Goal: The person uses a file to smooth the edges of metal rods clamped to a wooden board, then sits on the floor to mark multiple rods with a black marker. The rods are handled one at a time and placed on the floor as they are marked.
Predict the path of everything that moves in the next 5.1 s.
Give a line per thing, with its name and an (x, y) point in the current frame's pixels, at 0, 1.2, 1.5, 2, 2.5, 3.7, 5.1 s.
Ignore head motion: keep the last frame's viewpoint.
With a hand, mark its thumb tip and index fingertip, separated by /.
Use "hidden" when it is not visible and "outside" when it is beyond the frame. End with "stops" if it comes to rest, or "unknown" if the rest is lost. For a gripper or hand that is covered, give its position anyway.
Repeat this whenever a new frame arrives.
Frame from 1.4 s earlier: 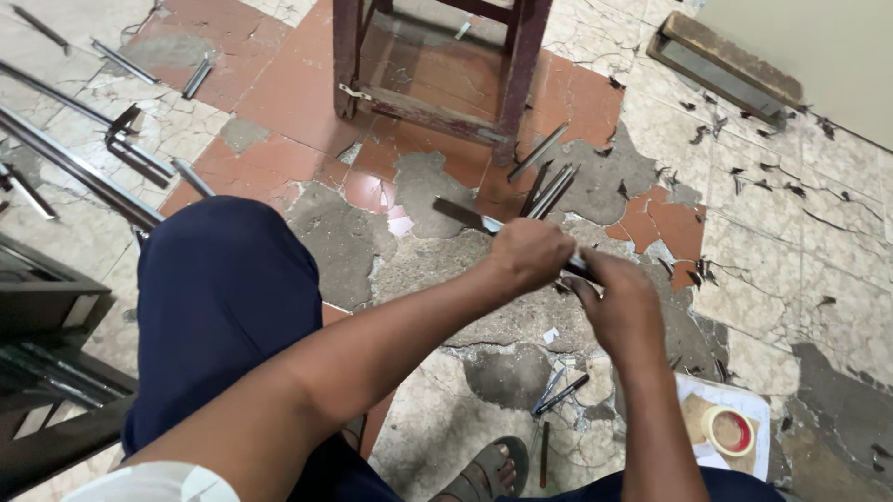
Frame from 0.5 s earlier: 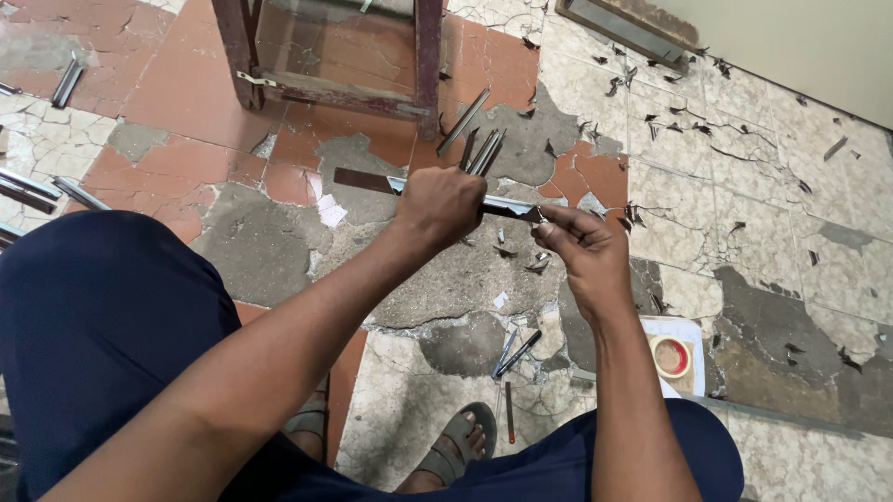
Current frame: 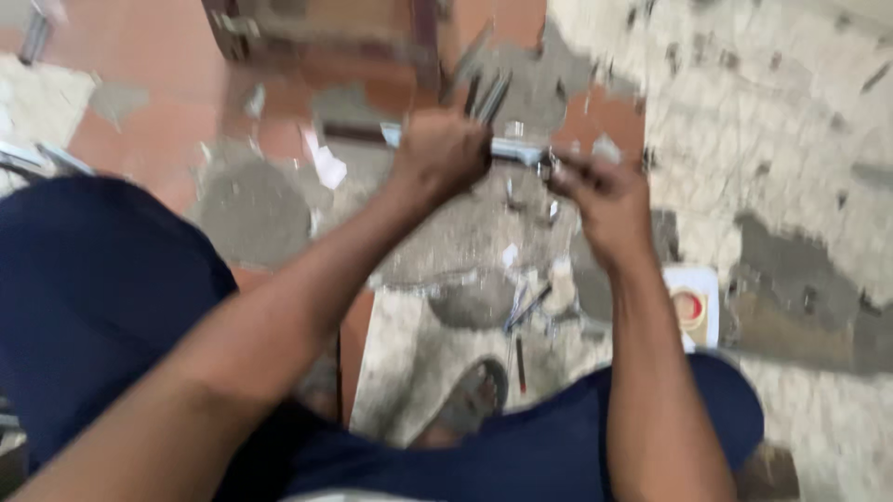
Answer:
long dark brown metal rod: (435, 145) (434, 169) (440, 168) (449, 166) (463, 154) (473, 168) (466, 149)
short brown and silver metal rod: (463, 144) (455, 170) (465, 170) (479, 169) (493, 154) (507, 172) (500, 149)
black marker: (532, 305) (548, 277) (518, 286) (466, 300) (768, 216) (648, 213) (619, 225)
black marker cap: (544, 293) (548, 271) (509, 277) (446, 288) stops
left hand: (487, 137)/(476, 149) (476, 178)/(462, 181) (489, 182)/(467, 186) (516, 185)/(482, 184) (520, 171)/(487, 181) (528, 185)/(505, 187) (525, 129)/(496, 166)
right hand: (558, 176)/(555, 154) (541, 271)/(546, 270) (468, 277)/(472, 283) (460, 289)/(480, 311) (704, 220)/(710, 178) (582, 197)/(619, 175) (609, 194)/(624, 172)

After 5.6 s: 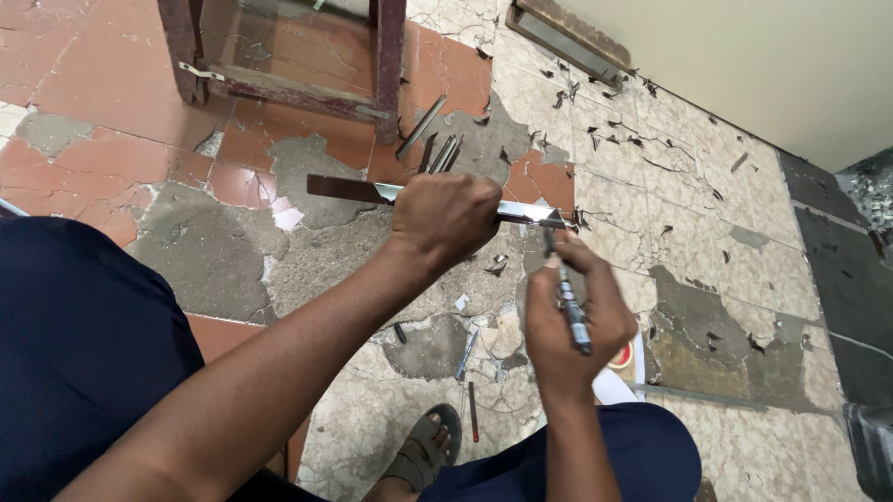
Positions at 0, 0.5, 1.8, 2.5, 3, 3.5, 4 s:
long dark brown metal rod: (435, 202) (436, 203) (457, 255) stops
short brown and silver metal rod: (465, 204) (466, 204) (485, 262) (492, 271) (487, 269) stops
black marker: (568, 293) (579, 278) (567, 302) (471, 287) (466, 288) (469, 296) (476, 280)
left hand: (487, 186)/(462, 219) (490, 187)/(462, 220) (515, 263)/(495, 278) (503, 248)/(534, 249) (512, 254)/(522, 234) (519, 253)/(536, 262) (514, 249)/(537, 253)
right hand: (553, 262)/(567, 240) (564, 252)/(574, 236) (548, 278)/(554, 253) (457, 283)/(455, 257) (450, 286)/(447, 260) (453, 294)/(451, 271) (458, 277)/(457, 253)

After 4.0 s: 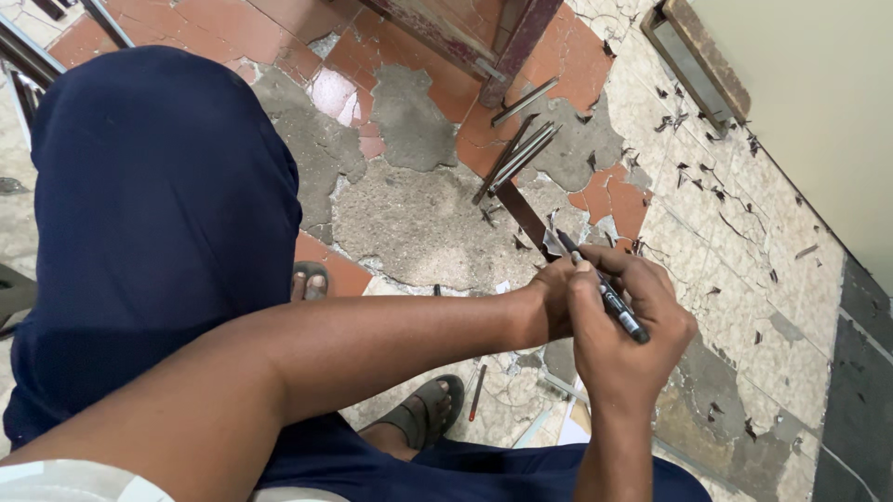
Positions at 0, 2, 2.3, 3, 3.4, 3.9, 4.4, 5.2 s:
long dark brown metal rod: (548, 251) (536, 234) (525, 221) (486, 231) (447, 230) (427, 250) stops
short brown and silver metal rod: (562, 265) (558, 252) (541, 237) (516, 254) (583, 272) (620, 238) (636, 228) (606, 219)
long dark brown metal rod: (504, 158) (504, 158) (504, 158) (504, 158) (504, 158) (526, 139) (508, 152) (567, 226)
black marker: (603, 286) hidden (591, 260) (555, 273) (603, 300) (630, 277) (632, 272) (652, 254)
left hand: (604, 261)/(625, 273) (580, 257)/(561, 265) (552, 250)/(541, 253) (492, 248)/(493, 246) (466, 245)/(468, 240) (507, 185)/(506, 177) (488, 162)/(487, 172) (517, 212)/(519, 226)

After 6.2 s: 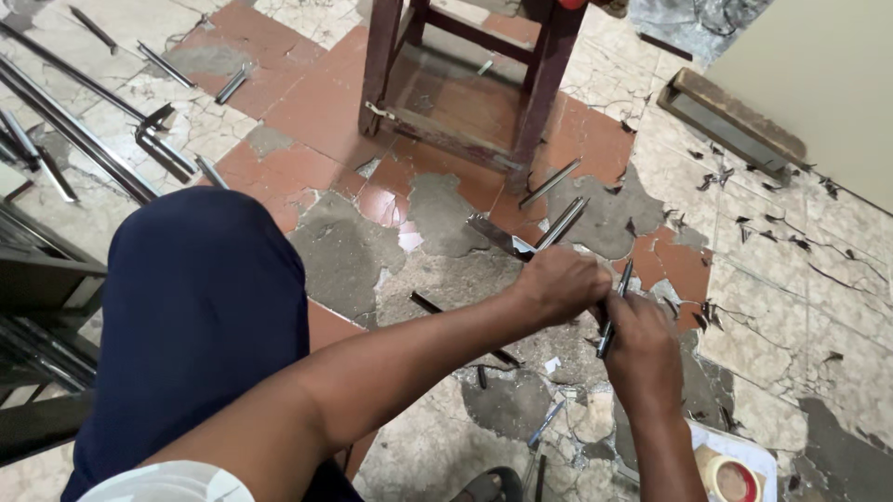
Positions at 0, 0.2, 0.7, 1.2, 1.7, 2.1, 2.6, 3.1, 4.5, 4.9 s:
short brown and silver metal rod: (562, 273) (558, 278) (554, 264) (559, 264) (561, 264) (562, 262) (560, 260) (558, 253) (564, 247) (567, 250)
long dark brown metal rod: (541, 261) (539, 271) (538, 258) (540, 258) (542, 257) (542, 257) (540, 255) (536, 251) (542, 242) (542, 243)
black marker: (615, 308) (640, 314) (661, 319) (667, 318) (669, 318) (668, 317) (666, 315) (702, 316) (657, 337) (661, 327)
left hand: (592, 287)/(582, 289) (574, 287)/(567, 288) (577, 257)/(555, 274) (577, 254)/(557, 274) (581, 251)/(559, 275) (581, 250)/(560, 275) (570, 246)/(559, 273) (575, 241)/(557, 269) (583, 227)/(565, 258) (585, 230)/(567, 259)
right hand: (603, 310)/(606, 295) (606, 320)/(624, 296) (629, 317)/(637, 302) (638, 314)/(643, 300) (641, 315)/(644, 298) (641, 312)/(643, 295) (640, 309)/(642, 293) (661, 305)/(675, 283) (645, 316)/(653, 292) (653, 311)/(662, 288)

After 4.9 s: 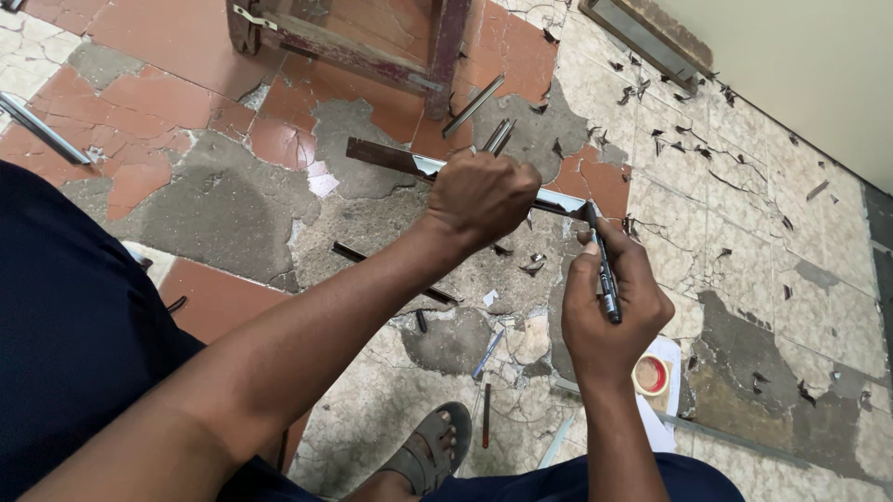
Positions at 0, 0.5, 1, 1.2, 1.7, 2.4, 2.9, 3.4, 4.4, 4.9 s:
short brown and silver metal rod: (500, 185) (494, 195) (500, 236) (499, 232) (497, 233) (502, 253) (497, 255) (495, 255) (493, 257) (482, 269)
long dark brown metal rod: (472, 180) (467, 187) (472, 219) (473, 218) (474, 221) (485, 239) (481, 241) (480, 243) (478, 246) (462, 257)
black marker: (603, 265) (594, 254) (555, 264) (552, 264) (553, 267) (499, 271) (489, 271) (490, 279) (502, 278) (518, 294)
left hand: (518, 161)/(500, 195) (516, 181)/(499, 205) (532, 237)/(511, 248) (528, 239)/(511, 249) (517, 239)/(507, 245) (505, 246)/(523, 241) (518, 229)/(538, 243) (514, 231)/(534, 242) (545, 258)/(550, 270) (499, 269)/(490, 275)
right hand: (594, 249)/(603, 224) (567, 249)/(579, 215) (544, 267)/(546, 242) (539, 264)/(540, 245) (537, 266)/(537, 246) (485, 263)/(483, 246) (474, 262)/(476, 248) (476, 273)/(479, 260) (489, 265)/(491, 249) (497, 293)/(504, 271)

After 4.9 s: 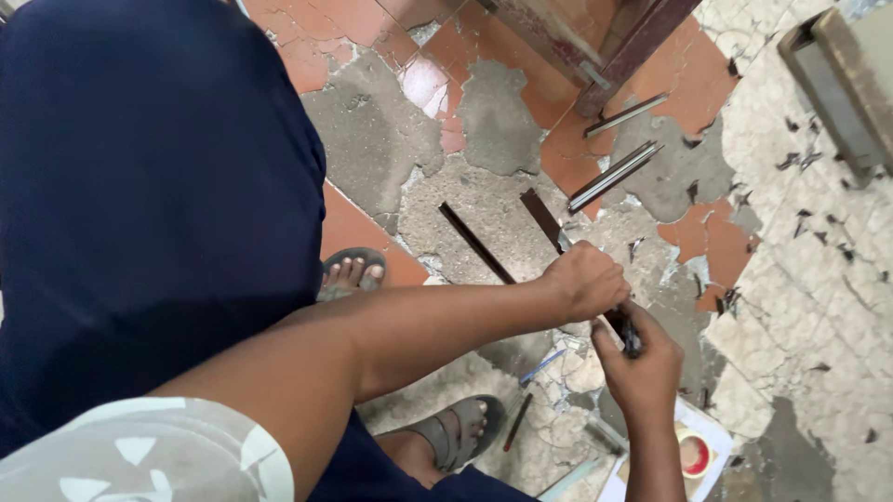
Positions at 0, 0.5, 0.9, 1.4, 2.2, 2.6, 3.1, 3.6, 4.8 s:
long dark brown metal rod: (486, 255) (486, 255) (494, 245) (524, 243) (538, 211) (544, 219) (549, 233) stops
short brown and silver metal rod: (593, 290) (596, 278) (590, 266) (616, 251) (602, 242) (569, 244) (581, 247) (590, 246) (598, 250)
long dark brown metal rod: (576, 269) (590, 253) (583, 244) (613, 227) (598, 212) (559, 220) (555, 232) (566, 245) (566, 239)
black marker: (628, 332) (610, 314) (604, 299) (626, 290) (617, 284) (590, 282) (600, 282) (610, 285) (621, 291)
left hand: (607, 296)/(593, 298) (546, 295)/(538, 261) (494, 262)/(488, 239) (500, 213)/(513, 218) (528, 208)/(534, 198) (538, 209)/(553, 205) (538, 220)/(552, 215) (556, 215)/(570, 220) (562, 230)/(568, 222)
right hand: (605, 323)/(620, 302) (592, 303)/(604, 298) (585, 286)/(597, 282) (606, 278)/(618, 274) (597, 269)/(610, 262) (572, 268)/(585, 262) (576, 271)/(587, 265) (575, 275)/(584, 268) (578, 274)/(592, 272)

